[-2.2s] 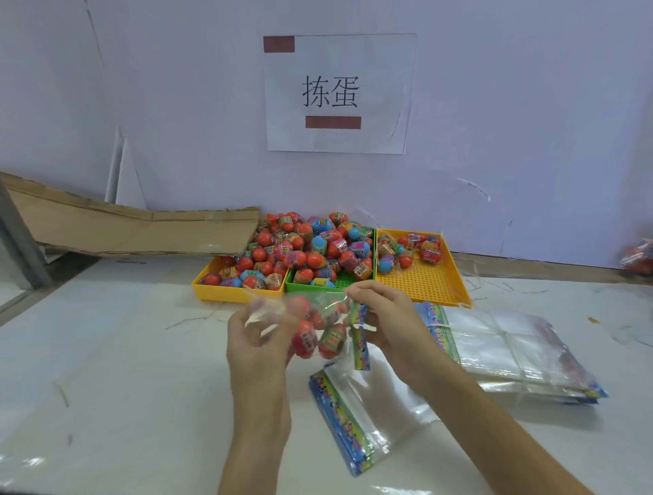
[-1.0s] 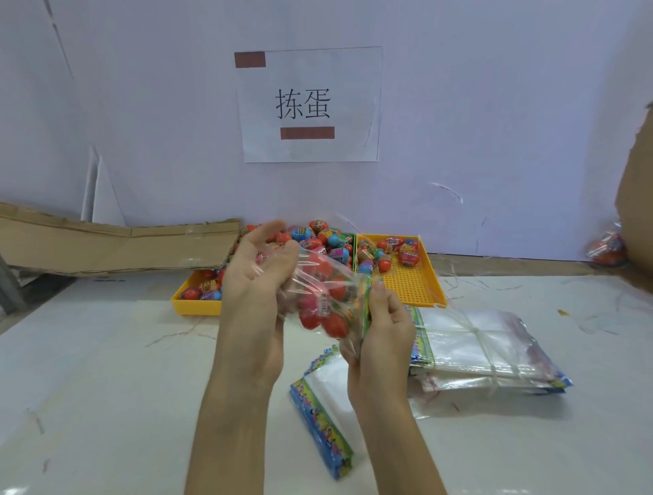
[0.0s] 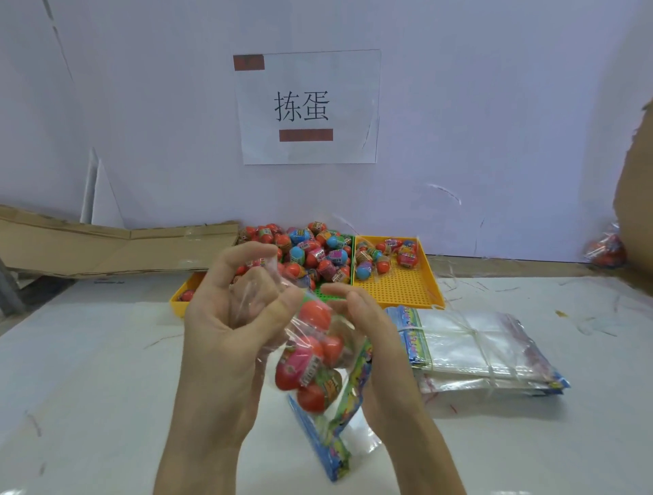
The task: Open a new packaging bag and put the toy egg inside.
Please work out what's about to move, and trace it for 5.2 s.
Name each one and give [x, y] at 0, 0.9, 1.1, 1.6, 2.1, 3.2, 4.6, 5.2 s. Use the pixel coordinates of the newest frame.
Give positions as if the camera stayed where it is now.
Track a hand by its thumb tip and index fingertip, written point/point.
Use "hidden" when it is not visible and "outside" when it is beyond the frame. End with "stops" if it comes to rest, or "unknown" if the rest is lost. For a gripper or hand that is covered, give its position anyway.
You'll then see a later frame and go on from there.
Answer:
clear bag filled with four toy eggs: [311, 352] [320, 376] [332, 346] [317, 343] [306, 337] [293, 319] [329, 343] [347, 348]
left hand: [311, 300]/[284, 250] [285, 271]/[276, 252] [318, 289]/[315, 277] [287, 302]/[291, 304] [270, 294]/[275, 294] [236, 287]/[236, 289] [301, 291]/[300, 293] [322, 301]/[316, 297]
right hand: [339, 298]/[319, 295] [337, 307]/[339, 319] [364, 287]/[364, 300] [366, 286]/[356, 291] [351, 299]/[342, 304] [346, 319]/[346, 328] [357, 304]/[361, 283] [381, 299]/[384, 296]

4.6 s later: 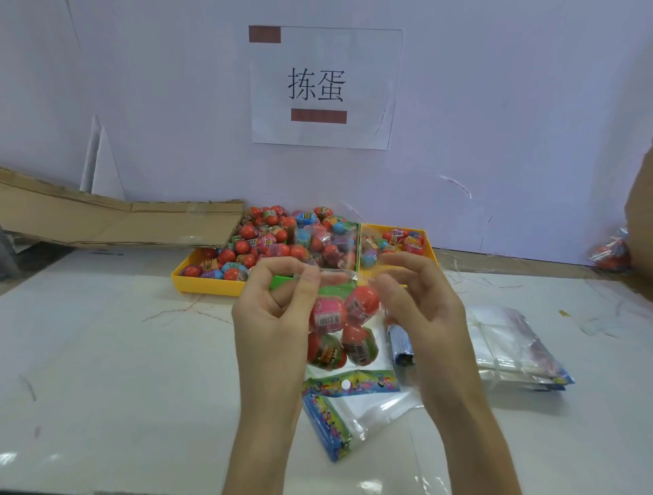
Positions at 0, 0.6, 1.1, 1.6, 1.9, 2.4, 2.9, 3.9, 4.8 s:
clear bag filled with four toy eggs: [342, 322] [360, 327] [369, 317] [359, 314] [369, 319] [375, 331] [375, 341] [400, 326] [352, 275]
left hand: [315, 267]/[314, 269] [337, 278]/[330, 275] [349, 286]/[353, 273] [326, 268]/[335, 274] [334, 273]/[340, 277] [369, 311]/[370, 280] [342, 325]/[326, 332] [382, 319]/[341, 317] [355, 295]/[378, 277]
right hand: [374, 283]/[376, 264] [399, 279]/[401, 278] [405, 293]/[405, 286] [400, 286]/[385, 271] [410, 279]/[396, 279] [421, 286]/[398, 273] [410, 306]/[408, 327] [437, 314]/[415, 301] [363, 275]/[357, 235]

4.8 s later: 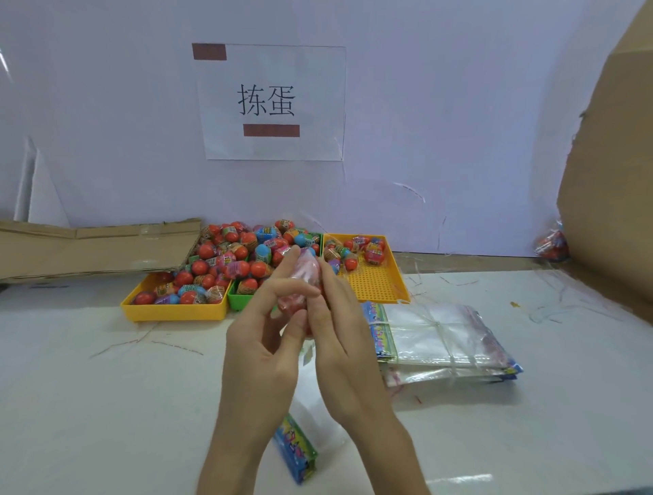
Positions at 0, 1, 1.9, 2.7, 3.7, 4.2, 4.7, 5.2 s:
clear bag filled with four toy eggs: [303, 291] [332, 320] [315, 306] [314, 334] [325, 332] [327, 340] [329, 340] [330, 350]
left hand: [308, 310]/[325, 291] [326, 328]/[318, 289] [311, 335]/[296, 270] [275, 291]/[282, 282] [320, 313]/[323, 294] [311, 318]/[309, 308] [306, 306]/[306, 293] [321, 310]/[303, 281]
right hand: [314, 290]/[307, 250] [358, 285]/[319, 306] [345, 302]/[340, 286] [351, 293]/[337, 288] [338, 321]/[336, 307] [346, 309]/[349, 306] [358, 297]/[342, 301] [335, 323]/[336, 328]

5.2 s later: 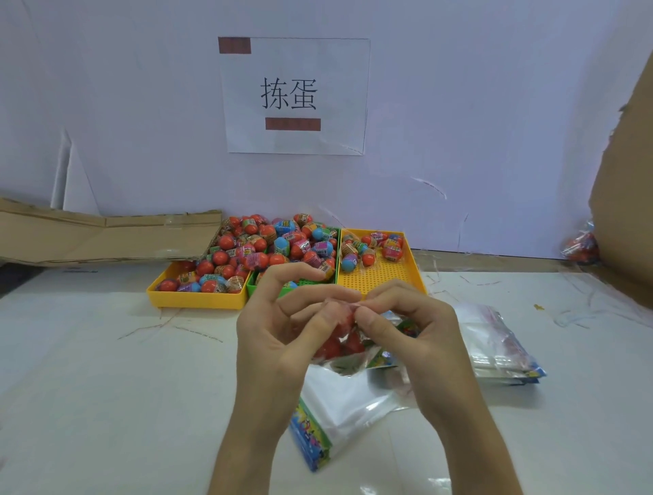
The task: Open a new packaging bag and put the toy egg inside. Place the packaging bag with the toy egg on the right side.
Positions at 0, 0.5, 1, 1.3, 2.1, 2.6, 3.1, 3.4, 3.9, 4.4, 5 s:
clear bag filled with four toy eggs: [349, 342] [366, 300] [335, 312] [332, 318] [306, 334] [304, 338] [455, 191] hidden hidden hidden hidden
clear packaging bag with colorful header: [346, 400] [346, 400] [346, 400] [346, 400] [346, 400] [346, 400] [346, 400] [346, 400] [346, 400] [323, 387] [292, 304]
left hand: [341, 302]/[324, 272] [357, 320]/[339, 286] [367, 326]/[348, 285] [349, 312]/[345, 284] [302, 321]/[313, 315] [311, 316]/[306, 299] [240, 290]/[253, 295] [251, 290]/[271, 295] [310, 350]/[311, 334] [298, 333]/[300, 333] [262, 302]/[268, 304]
right hand: [354, 315]/[355, 321] [390, 282]/[376, 279] [366, 289]/[360, 274] [378, 297]/[371, 294] [339, 332]/[334, 312] [323, 331]/[324, 308] [476, 208]/[467, 208] [472, 238]/[459, 239] [329, 319]/[321, 319] [316, 331]/[321, 328] [325, 291]/[328, 292]

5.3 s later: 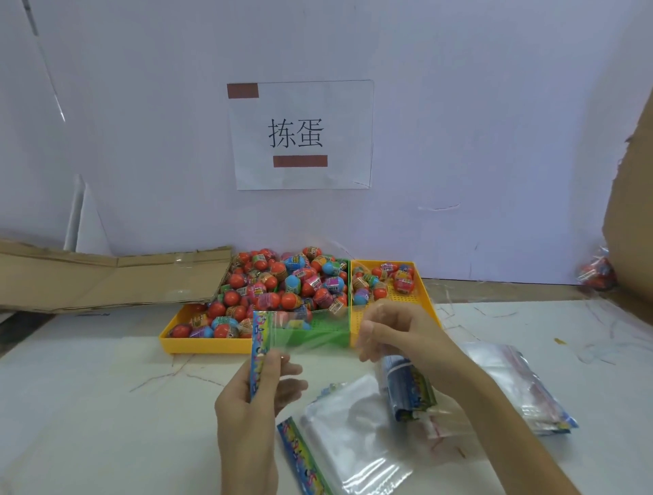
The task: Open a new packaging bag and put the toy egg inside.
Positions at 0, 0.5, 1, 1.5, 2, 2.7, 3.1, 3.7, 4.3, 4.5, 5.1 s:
clear packaging bag with colorful header: [306, 354] [299, 353] [321, 341] [312, 352] [309, 367] [317, 368] [332, 373] [331, 408] [328, 407] [317, 404] [318, 405]
left hand: [268, 352]/[284, 359] [268, 349]/[283, 354] [340, 360]/[319, 367] [311, 358]/[312, 382] [338, 375]/[333, 400] [358, 377]/[352, 385] [334, 352]/[327, 343] [351, 387]/[350, 381] [347, 372]/[350, 358] [350, 369]/[349, 355] [345, 364]/[345, 349]
right hand: [359, 324]/[361, 332] [349, 334]/[352, 342] [345, 330]/[357, 332] [324, 355]/[332, 348] [322, 358]/[327, 351] [340, 343]/[331, 345] [350, 345]/[344, 333] [342, 370]/[332, 335] [350, 325]/[342, 317] [356, 307]/[349, 305] [333, 310]/[329, 305]

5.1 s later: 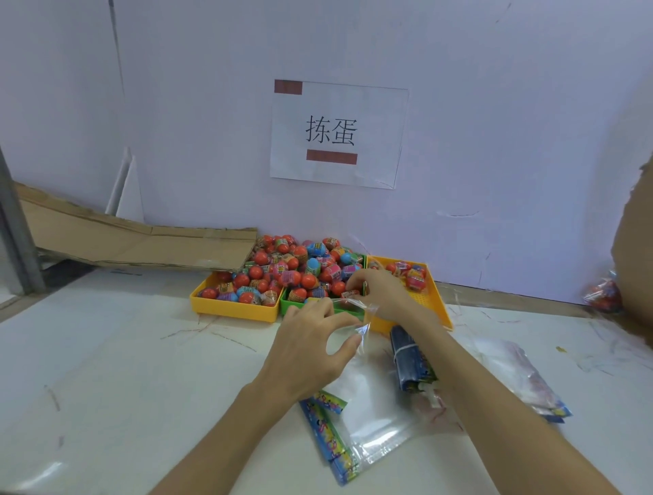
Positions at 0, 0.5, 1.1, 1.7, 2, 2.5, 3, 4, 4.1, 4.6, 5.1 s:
clear packaging bag with colorful header: [342, 352] [334, 353] [328, 354] [318, 353] [322, 350] [325, 354] [326, 352] [325, 353] [326, 353] [324, 349] [317, 352]
red toy egg with orange-green wrapper: [352, 294] [352, 303] [340, 330] [330, 352] [329, 349] [333, 339] [333, 339] [343, 341] [344, 341] [341, 342] [335, 350]
red toy egg with pink wrapper: [339, 288] [339, 288] [339, 288] [339, 288] [339, 288] [338, 294] [351, 291] [347, 301] [348, 300] [342, 315] [328, 326]
left hand: [363, 332]/[362, 322] [352, 328]/[358, 323] [329, 319]/[342, 309] [314, 311]/[314, 300] [317, 331]/[317, 346] [312, 317]/[317, 326] [306, 319]/[316, 322] [326, 324]/[334, 316] [326, 324]/[336, 316] [324, 320]/[339, 314] [318, 315]/[331, 313]
right hand: [349, 294]/[345, 289] [352, 304]/[352, 287] [340, 320]/[335, 312] [339, 344]/[331, 329] [340, 332]/[336, 328] [337, 296]/[336, 288] [356, 283]/[352, 281] [358, 284]/[352, 292] [358, 284]/[354, 290] [351, 296]/[346, 304] [332, 310]/[323, 313]

